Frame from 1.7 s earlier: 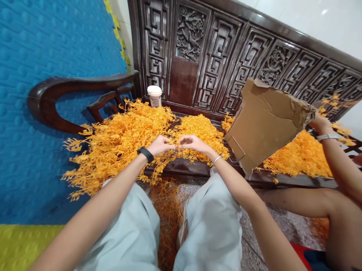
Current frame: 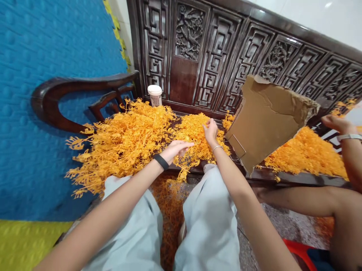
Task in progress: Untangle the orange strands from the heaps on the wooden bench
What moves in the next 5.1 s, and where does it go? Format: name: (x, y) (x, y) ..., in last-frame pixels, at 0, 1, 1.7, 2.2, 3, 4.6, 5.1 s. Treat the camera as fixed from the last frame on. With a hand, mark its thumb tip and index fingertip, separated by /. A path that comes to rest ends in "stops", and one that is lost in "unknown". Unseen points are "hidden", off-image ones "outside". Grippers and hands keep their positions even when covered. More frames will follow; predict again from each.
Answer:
orange branching plastic sprig: (186, 163) (163, 166) (167, 158) (164, 160) (161, 172) (151, 173) (147, 177)
left hand: (195, 143)/(185, 150) (176, 148)/(174, 150) (166, 132)/(160, 137) (150, 124)/(151, 130) (150, 145)/(154, 154) (160, 166)/(153, 169) (158, 164)/(153, 166)
right hand: (205, 126)/(205, 124) (175, 144)/(176, 141) (189, 151)/(185, 150) (182, 152)/(177, 149) (180, 151)/(174, 150) unknown

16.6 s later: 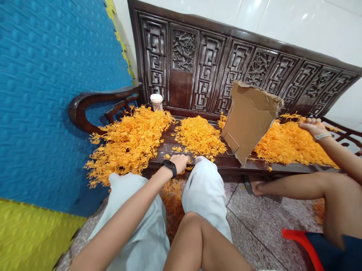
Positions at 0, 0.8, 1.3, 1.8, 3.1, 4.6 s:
orange branching plastic sprig: (182, 160) (181, 158) (182, 158) (173, 163) (185, 171) (177, 154)
left hand: (186, 161)/(187, 162) (177, 135)/(181, 144) (181, 140)/(183, 144) (175, 141)/(173, 145) (184, 159)/(184, 164) (164, 139)/(162, 151)

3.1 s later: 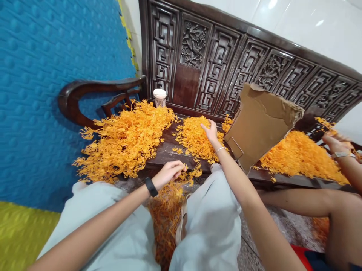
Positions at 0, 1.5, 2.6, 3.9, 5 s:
orange branching plastic sprig: (186, 179) (179, 159) (173, 141) (158, 174) (159, 174)
left hand: (186, 165)/(185, 171) (166, 142)/(163, 155) (158, 122)/(157, 142) (173, 144)/(170, 141) (171, 147)/(170, 144)
right hand: (202, 125)/(206, 121) (192, 132)/(192, 134) (185, 112)/(183, 114) (175, 139)/(171, 137) (171, 148)/(172, 146)

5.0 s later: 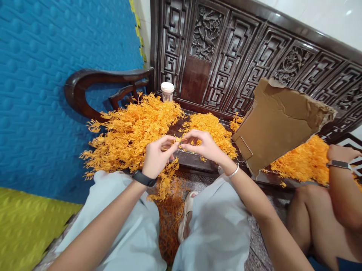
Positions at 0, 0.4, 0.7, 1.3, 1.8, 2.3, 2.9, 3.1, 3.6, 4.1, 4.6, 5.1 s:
orange branching plastic sprig: (167, 173) (167, 174) (165, 175) (164, 182) (168, 179) (176, 177) (178, 175) (165, 165) (162, 170) (167, 176) (168, 168) (164, 182)
left hand: (181, 145)/(179, 142) (179, 144)/(179, 145) (178, 147)/(178, 148) (181, 152)/(182, 155) (183, 154)/(181, 158) (179, 143)/(174, 153) (141, 128)/(140, 139) (157, 132)/(159, 137) (167, 146)/(161, 154) (159, 135)/(168, 142) (157, 138)/(179, 133) (177, 156)/(179, 149)
right hand: (181, 146)/(182, 144) (178, 144)/(180, 143) (176, 148)/(179, 146) (182, 153)/(183, 154) (181, 154)/(186, 155) (176, 148)/(181, 149) (223, 120)/(219, 125) (204, 139)/(202, 137) (189, 155)/(185, 151) (204, 120)/(201, 116) (182, 159)/(176, 156) (177, 160)/(171, 152)

